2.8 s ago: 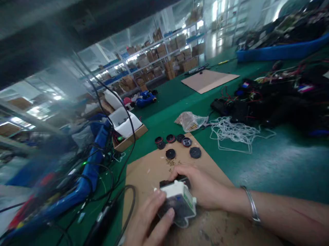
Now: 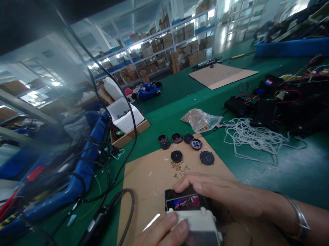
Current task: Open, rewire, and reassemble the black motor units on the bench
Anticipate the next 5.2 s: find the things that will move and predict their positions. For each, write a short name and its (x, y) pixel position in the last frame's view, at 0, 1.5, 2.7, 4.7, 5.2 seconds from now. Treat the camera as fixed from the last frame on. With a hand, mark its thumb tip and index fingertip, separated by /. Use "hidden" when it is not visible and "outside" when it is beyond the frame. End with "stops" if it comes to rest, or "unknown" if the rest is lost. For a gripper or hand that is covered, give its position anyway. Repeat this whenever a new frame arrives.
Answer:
white plastic cover with label: hidden (189, 222) (184, 199) hidden hidden
black motor housing: (185, 201) (180, 189) (192, 209) (181, 188) (181, 189)
right hand: (192, 186)/(179, 194) (195, 201)/(174, 197) (185, 200)/(178, 187) (195, 178)/(179, 189) (193, 175)/(179, 189)

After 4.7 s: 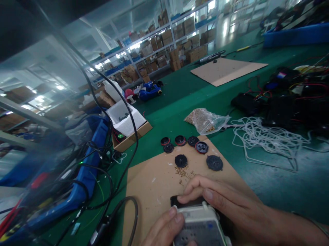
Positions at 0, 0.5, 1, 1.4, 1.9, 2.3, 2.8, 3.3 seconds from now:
white plastic cover with label: hidden hidden hidden (196, 226) (185, 195) (181, 190) (184, 189) (189, 195)
black motor housing: (188, 203) (188, 203) (190, 208) (197, 213) (207, 219) (203, 216) (201, 214) (210, 222)
right hand: (203, 191)/(185, 203) (201, 187)/(185, 202) (199, 198)/(186, 202) outside/(185, 196) (211, 241)/(197, 174) (207, 233)/(193, 202) (203, 227)/(186, 190) (210, 233)/(196, 207)

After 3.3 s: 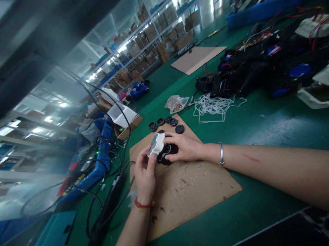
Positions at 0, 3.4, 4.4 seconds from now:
white plastic cover with label: (157, 144) (170, 157) hidden
black motor housing: (168, 153) (168, 149) (170, 165)
right hand: (167, 157)/(160, 148) (179, 159)/(166, 143) (179, 163)/(166, 161)

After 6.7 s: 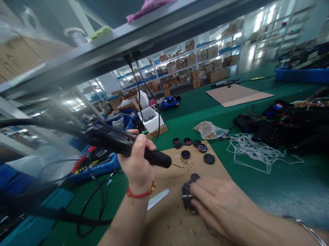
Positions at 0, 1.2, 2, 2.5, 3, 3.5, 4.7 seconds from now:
black motor housing: (192, 194) (192, 197) (193, 196) (194, 203) (195, 191) (195, 199) (202, 200)
black corded electric screwdriver: (126, 145) (89, 161) (92, 162) (146, 157) (139, 182) (148, 139) (106, 177)
left hand: (144, 136)/(137, 133) (128, 150)/(120, 144) (140, 155)/(129, 146) (192, 169)/(182, 156) (193, 195)/(180, 174) (165, 133)/(157, 130) (152, 174)/(136, 156)
right hand: (196, 199)/(197, 204) (192, 191)/(199, 198) (201, 206)/(196, 196) (197, 198)/(197, 199) (197, 200)/(199, 201) (205, 199)/(197, 194) (206, 193)/(210, 194)

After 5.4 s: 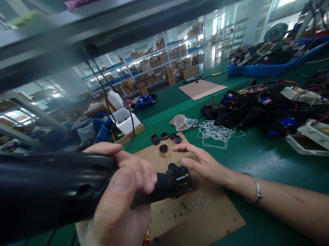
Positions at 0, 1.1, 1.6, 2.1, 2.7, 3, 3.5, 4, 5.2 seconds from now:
black motor housing: (180, 181) (179, 185) (175, 191) (175, 191) (175, 191) (175, 191) (173, 191) (180, 184) (180, 187)
black corded electric screwdriver: (82, 188) (89, 177) (129, 142) (94, 152) (87, 163) (86, 165) (30, 170) (90, 153) (123, 144)
left hand: (138, 158)/(119, 149) (146, 158)/(132, 145) (147, 135)/(138, 133) (128, 140)/(116, 133) (129, 146)/(116, 138) (129, 147)/(114, 138) (93, 150)/(77, 143) (115, 152)/(107, 146) (137, 156)/(130, 153)
right hand: (182, 161)/(174, 152) (177, 174)/(176, 179) (182, 164)/(175, 161) (179, 165)/(175, 160) (178, 169)/(182, 170) (177, 170)/(181, 172) (178, 185)/(173, 167) (182, 191)/(179, 180) (180, 190)/(179, 178)

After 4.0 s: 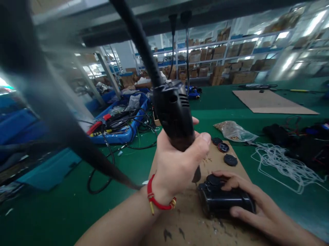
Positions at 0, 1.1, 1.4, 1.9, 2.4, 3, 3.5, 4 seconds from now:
black corded electric screwdriver: (177, 123) (210, 128) (209, 130) (165, 84) (178, 100) (196, 117) (231, 122) (233, 123)
left hand: (209, 135)/(199, 123) (231, 152)/(216, 143) (230, 157)/(218, 154) (236, 94)/(214, 75) (245, 104)/(221, 87) (254, 120)/(234, 101) (260, 123)/(245, 107) (240, 118)/(249, 107)
right hand: (229, 208)/(225, 193) (228, 206)/(224, 191) (228, 205)/(225, 192) (224, 173)/(216, 165) (213, 157)/(213, 161) (240, 176)/(242, 181) (246, 184)/(246, 191) (252, 179)/(247, 192)

